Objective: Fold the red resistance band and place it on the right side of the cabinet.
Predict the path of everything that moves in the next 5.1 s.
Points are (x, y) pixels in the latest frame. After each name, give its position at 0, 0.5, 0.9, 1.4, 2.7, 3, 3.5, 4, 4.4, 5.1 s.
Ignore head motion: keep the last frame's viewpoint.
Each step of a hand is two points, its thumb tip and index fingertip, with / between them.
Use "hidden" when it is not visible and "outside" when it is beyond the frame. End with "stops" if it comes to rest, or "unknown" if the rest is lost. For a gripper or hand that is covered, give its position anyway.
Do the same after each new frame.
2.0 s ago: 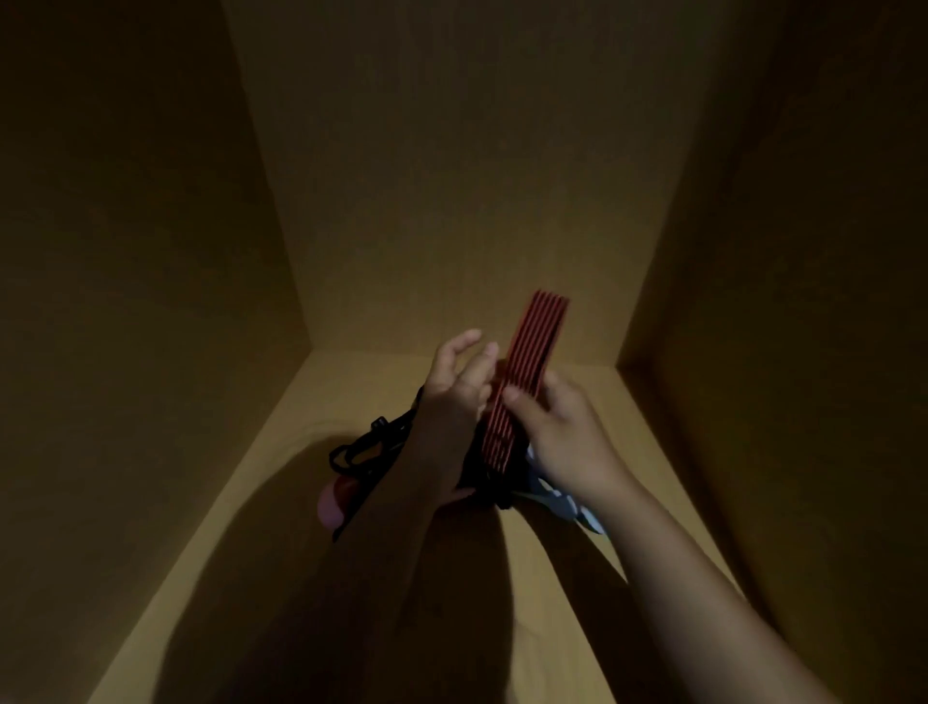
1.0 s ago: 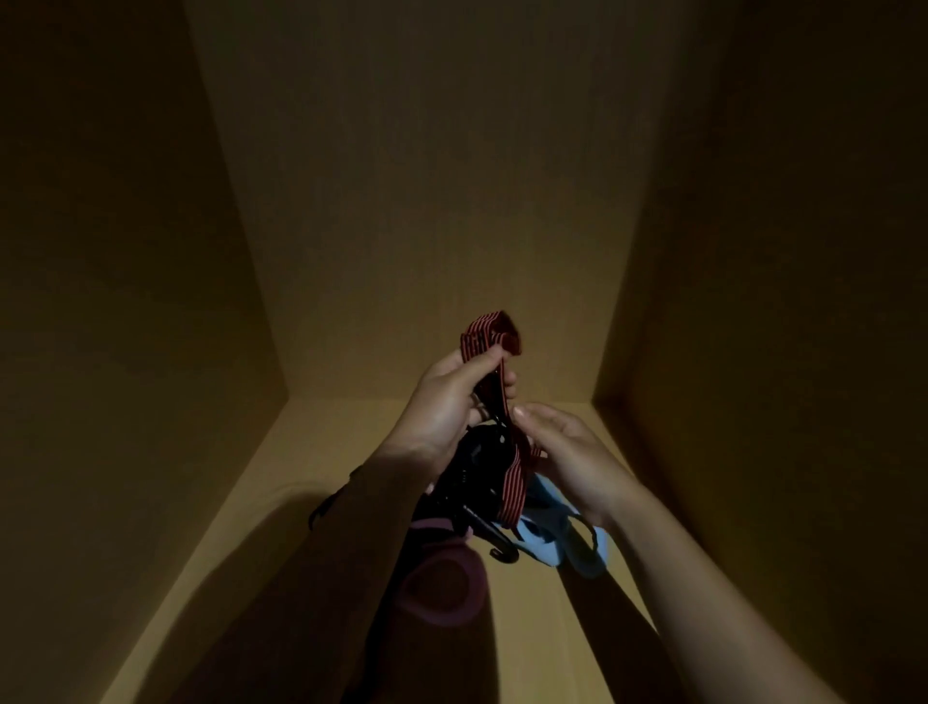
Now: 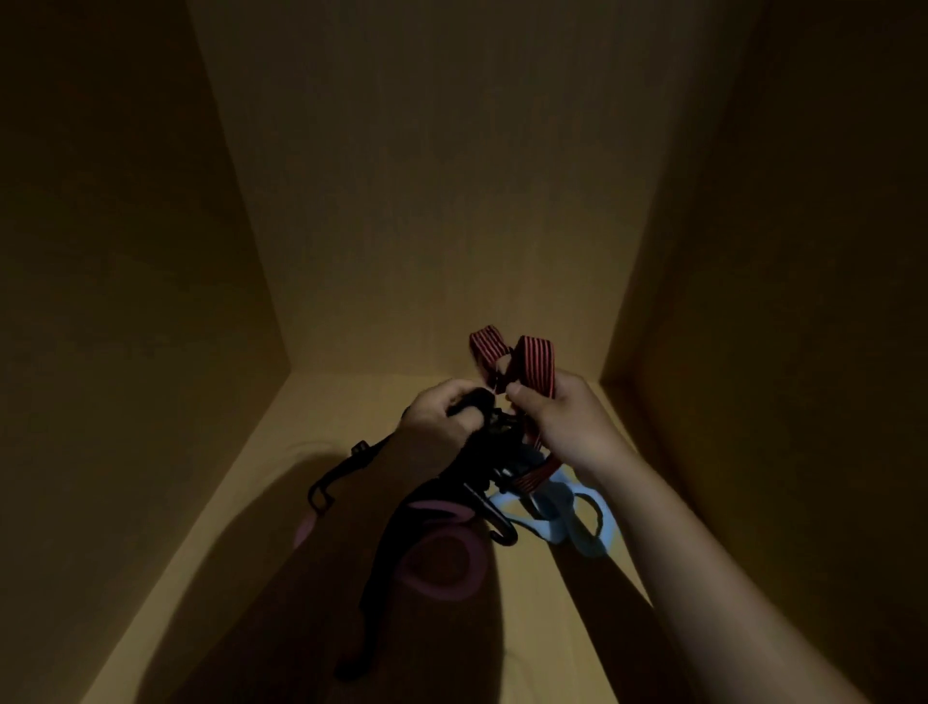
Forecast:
red striped resistance band: (532, 370) (533, 360) (513, 370) (525, 343) (492, 330) (457, 340) (453, 388) (431, 416) (478, 381) (461, 383)
left hand: (480, 404)/(498, 394) (565, 460)/(548, 456) (497, 352)/(498, 354) (561, 288)/(557, 290) (441, 291)/(458, 328) (423, 329)/(430, 351) (470, 338)/(486, 381) (484, 351)/(483, 379) (506, 428)/(519, 452) (479, 302)/(502, 312)
right hand: (509, 380)/(510, 397) (523, 315)/(513, 327) (546, 389)/(541, 395) (472, 385)/(477, 389) (489, 342)/(478, 365) (501, 388)/(493, 402) (483, 430)/(468, 441) (484, 375)/(458, 410) (482, 348)/(470, 345) (516, 322)/(492, 352)

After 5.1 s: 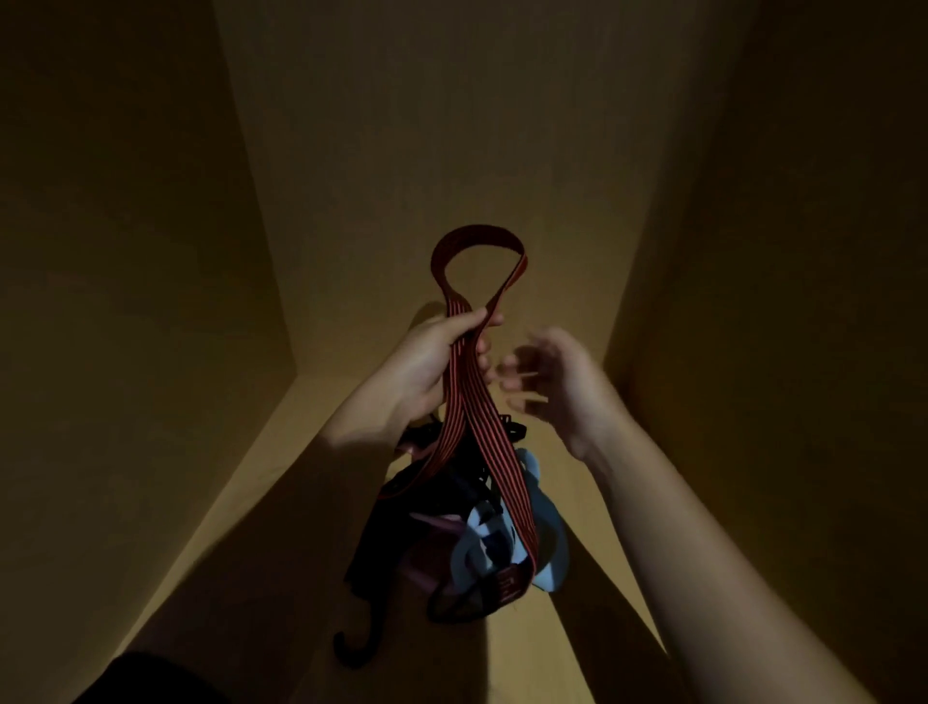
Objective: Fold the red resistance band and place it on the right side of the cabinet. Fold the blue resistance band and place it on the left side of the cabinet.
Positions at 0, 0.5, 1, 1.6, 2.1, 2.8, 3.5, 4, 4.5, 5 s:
red striped resistance band: (468, 385) (482, 317) (490, 100) (520, 222) (501, 313) (626, 338) (686, 550) (674, 521) (703, 572) (703, 572)
blue resistance band: (515, 537) (515, 537) (515, 537) (515, 537) (515, 537) (515, 537) (515, 537) (515, 537) (544, 513) (528, 515)
left hand: (487, 310)/(507, 319) (536, 246)/(541, 274) outside (495, 111)/(516, 194) (507, 257)/(526, 257) (593, 225)/(611, 236) (648, 433)/(644, 452) (634, 507)/(623, 489) (519, 484)/(506, 484) (516, 495)/(496, 474)
right hand: (521, 329)/(498, 356) (497, 188)/(506, 203) (526, 7)/(482, 40) (479, 126)/(472, 140) (546, 210)/(535, 239) (562, 338)/(540, 339) (637, 517)/(657, 499) (643, 533)/(691, 495) (539, 492)/(549, 501) (536, 499)/(530, 499)

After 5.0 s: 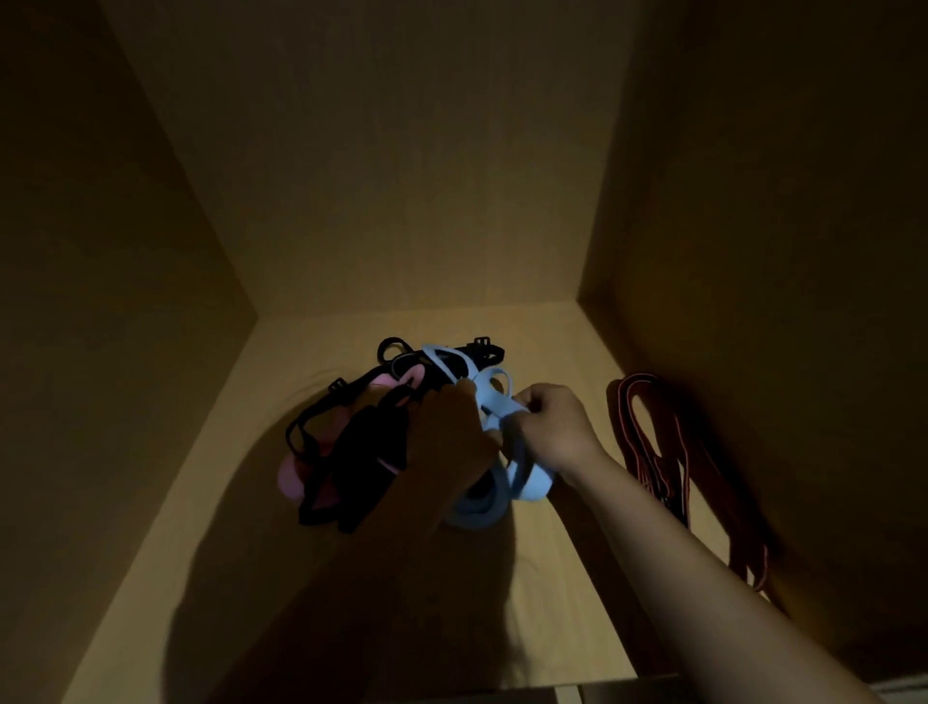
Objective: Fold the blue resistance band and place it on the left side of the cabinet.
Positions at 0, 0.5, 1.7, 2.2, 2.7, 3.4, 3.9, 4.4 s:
blue resistance band: (500, 435) (502, 435) hidden hidden hidden outside (546, 1) (541, 12)
left hand: (496, 415)/(474, 396) (462, 349)/(461, 360) (511, 378)/(506, 397) (514, 353)/(530, 395) (514, 292)/(536, 281) outside outside outside
right hand: (517, 416)/(511, 417) (553, 361)/(540, 362) (546, 384)/(522, 416) (515, 366)/(501, 362) (550, 290)/(535, 298) outside outside outside

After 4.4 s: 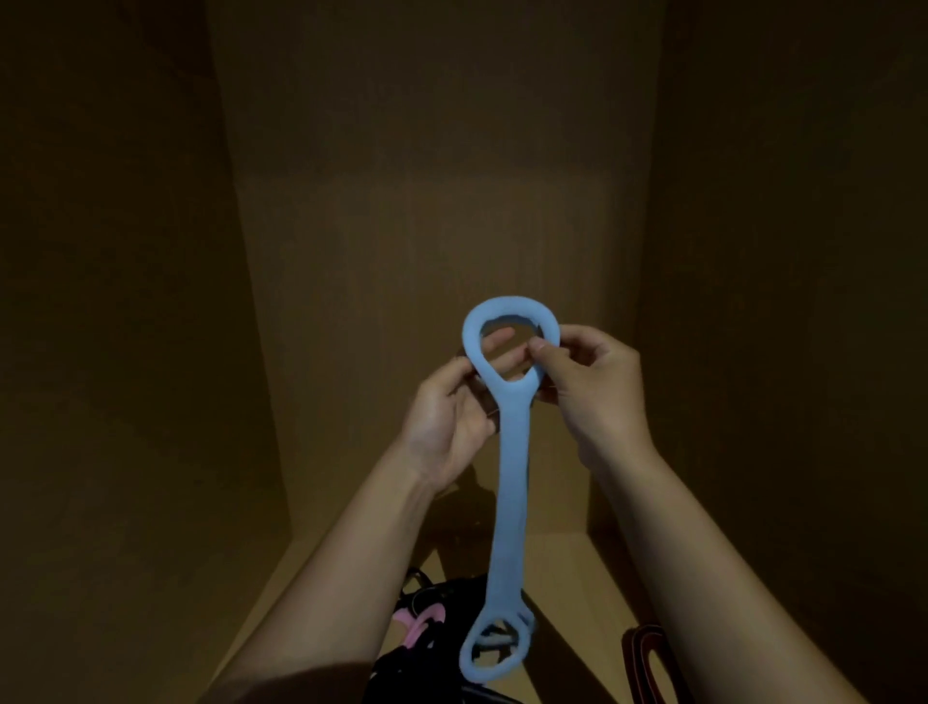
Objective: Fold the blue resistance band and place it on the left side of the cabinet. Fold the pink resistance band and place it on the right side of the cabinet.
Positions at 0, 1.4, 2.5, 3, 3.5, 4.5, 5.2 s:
blue resistance band: (510, 486) (499, 542) (374, 620) (226, 657) outside outside outside
pink resistance band: (418, 624) (418, 624) (418, 624) (418, 624) (418, 624) (418, 624) outside
left hand: (481, 349)/(518, 333) (477, 397)/(520, 446) (400, 533)/(393, 542) (270, 557)/(246, 560) (201, 655)/(201, 641) (326, 691)/(322, 695) (336, 663)/(330, 659)
right hand: (534, 333)/(530, 329) (483, 431)/(477, 427) (365, 547)/(351, 534) (221, 702)/(221, 670) outside outside (424, 686)/(423, 658)

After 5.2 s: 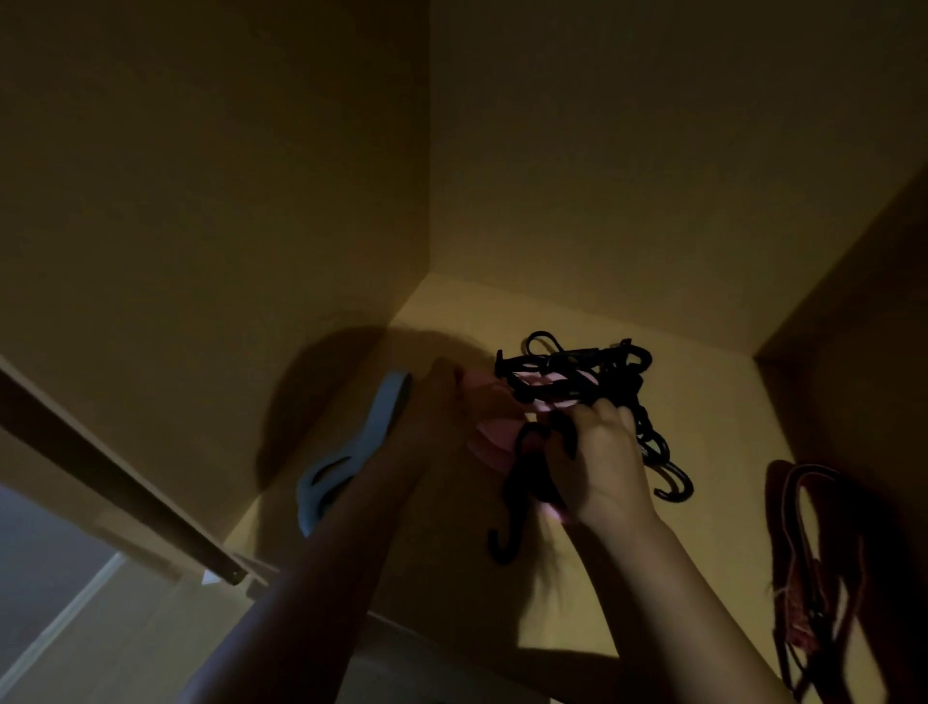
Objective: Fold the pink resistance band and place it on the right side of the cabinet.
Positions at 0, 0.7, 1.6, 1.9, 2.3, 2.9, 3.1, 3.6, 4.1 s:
pink resistance band: (500, 421) (653, 411) (706, 345) (720, 288) (719, 208) (771, 208) (792, 164) (901, 260) (853, 339)
bunch of black hangers: (580, 406) (629, 404) (637, 425) stops
left hand: (474, 383)/(467, 379) (625, 349)/(611, 330) (652, 248)/(663, 240) (651, 215)/(672, 216) (671, 160)/(699, 160) (699, 84)/(727, 109) (723, 59)/(756, 99) (776, 197)/(795, 214) (694, 215)/(728, 272)
right hand: (556, 430)/(556, 408) (637, 394)/(627, 376) (675, 252)/(655, 222) (726, 174)/(708, 154) (768, 99)/(757, 61) (697, 172)/(700, 124) (769, 132)/(753, 128) (776, 153)/(759, 165) (834, 164)/(787, 188)

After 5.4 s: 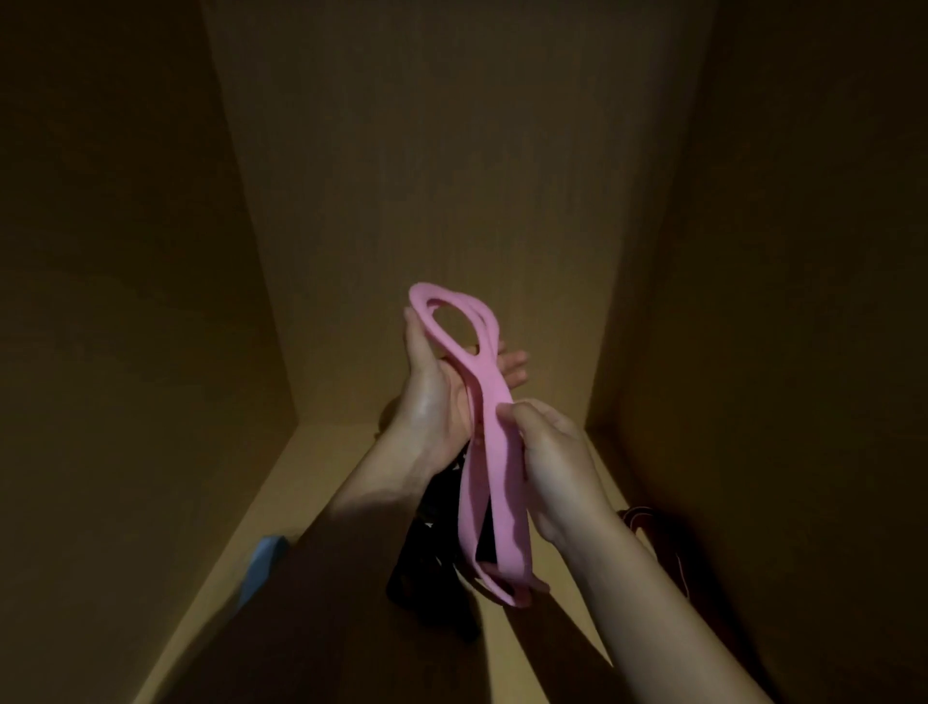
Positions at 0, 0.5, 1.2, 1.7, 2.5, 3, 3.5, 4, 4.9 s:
pink resistance band: (493, 443) (483, 413) (482, 362) (485, 347) (495, 356) (513, 357) (503, 425) (517, 440) (499, 484)
left hand: (413, 309)/(510, 342) (415, 258)/(518, 295) (421, 188)/(499, 238) (415, 193)/(506, 231) (431, 201)/(517, 235) (403, 315)/(467, 335) (458, 372)/(436, 374) (491, 380)/(515, 360) (456, 413)/(489, 397)
right hand: (494, 409)/(483, 418) (481, 357)/(470, 378) (477, 357)/(462, 382) (487, 351)/(475, 376) (466, 371)/(492, 360) (492, 338)/(521, 300) (501, 347)/(501, 306) (499, 372)/(499, 344) (472, 405)/(465, 392)

